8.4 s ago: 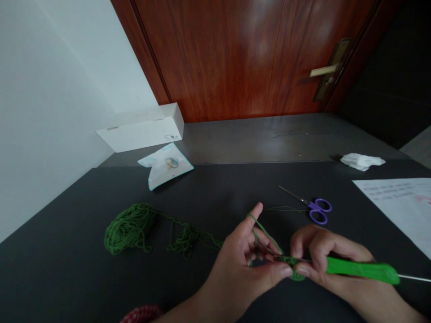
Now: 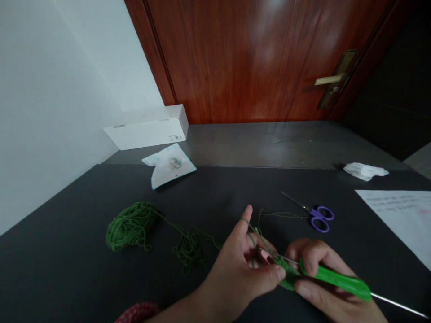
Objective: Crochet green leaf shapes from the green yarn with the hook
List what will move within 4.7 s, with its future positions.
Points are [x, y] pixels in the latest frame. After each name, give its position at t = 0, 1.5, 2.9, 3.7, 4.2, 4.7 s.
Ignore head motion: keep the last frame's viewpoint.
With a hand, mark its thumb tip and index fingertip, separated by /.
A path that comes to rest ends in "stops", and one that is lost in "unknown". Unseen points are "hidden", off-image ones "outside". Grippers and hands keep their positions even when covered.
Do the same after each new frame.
green-handled crochet hook: [333, 279] [360, 268] [316, 242] [341, 252] [365, 287] [354, 310]
green crochet leaf with pink stitch marker: [288, 275] [313, 273] [274, 246] [267, 250] [266, 247] [260, 240]
left hand: [291, 277]/[250, 209] [224, 211]/[228, 194] [273, 250]/[250, 196] [265, 251]/[246, 198] [263, 245]/[243, 196] [261, 237]/[242, 194]
right hand: [303, 278]/[309, 277] [325, 271]/[339, 269] [283, 244]/[296, 246] [315, 224]/[303, 257] [327, 253]/[306, 275] [322, 287]/[300, 293]

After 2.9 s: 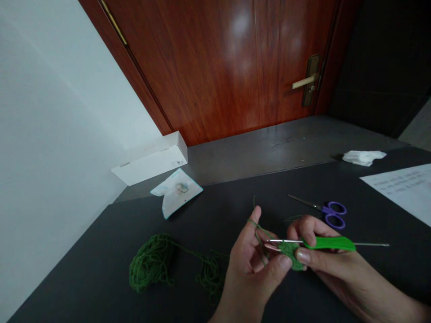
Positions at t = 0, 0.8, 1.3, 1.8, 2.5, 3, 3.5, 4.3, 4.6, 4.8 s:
green-handled crochet hook: [329, 243] [352, 249] [382, 279] [376, 304] [380, 301] [377, 309] [373, 311] [368, 312] [362, 311] [365, 295]
green crochet leaf with pink stitch marker: [292, 255] [287, 260] [286, 257] [279, 251] [278, 252] [278, 252] [278, 251] [278, 252] [270, 254] [268, 253]
left hand: [291, 259]/[259, 209] [286, 262]/[256, 211] [282, 255]/[253, 210] [278, 248]/[252, 208] [276, 246]/[249, 211] [275, 248]/[248, 211] [276, 245]/[249, 212] [275, 246]/[247, 211] [274, 251]/[252, 214] [270, 249]/[244, 211]
right hand: [299, 251]/[312, 250] [323, 226]/[320, 260] [340, 252]/[328, 279] [341, 287]/[325, 298] [336, 275]/[326, 293] [335, 285]/[323, 300] [339, 294]/[322, 303] [335, 292]/[318, 301] [325, 288]/[312, 298] [327, 276]/[316, 293]

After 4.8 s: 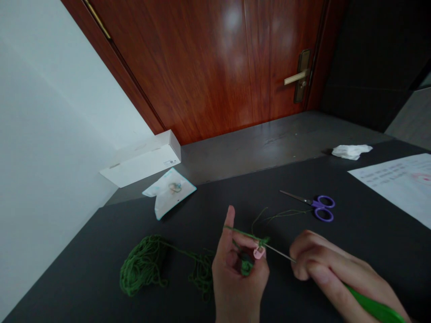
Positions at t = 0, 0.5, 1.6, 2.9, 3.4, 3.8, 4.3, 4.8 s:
green-handled crochet hook: [350, 292] [351, 289] [314, 274] [304, 246] [303, 264] [309, 263] [349, 267] [340, 263]
green crochet leaf with pink stitch marker: [258, 252] [260, 251] [278, 269] [273, 251] [271, 249] [278, 246] [277, 248] [280, 251]
left hand: [260, 247]/[234, 210] [261, 245]/[233, 209] [277, 266]/[265, 217] [268, 247]/[247, 211] [262, 244]/[244, 216] [279, 249]/[247, 208] [281, 247]/[242, 206] [287, 250]/[248, 207]
right hand: [314, 275]/[304, 291] [312, 268]/[305, 289] [350, 315]/[318, 309] [301, 224]/[296, 238] [321, 273]/[304, 272] [334, 280]/[315, 287] [319, 250]/[314, 274] [314, 253]/[313, 279]

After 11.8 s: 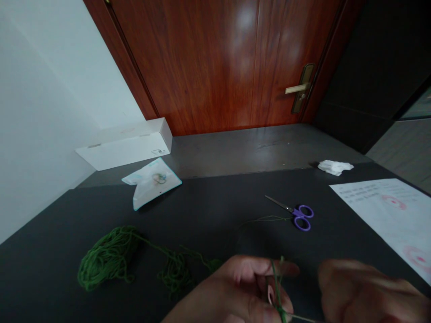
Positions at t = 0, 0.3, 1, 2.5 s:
green-handled crochet hook: hidden [378, 312] [297, 257] [339, 273]
green crochet leaf with pink stitch marker: [281, 313] [282, 313] [270, 271] [276, 282]
left hand: outside/[298, 272] outside/[299, 270] [277, 280]/[247, 214] [287, 294]/[251, 217]

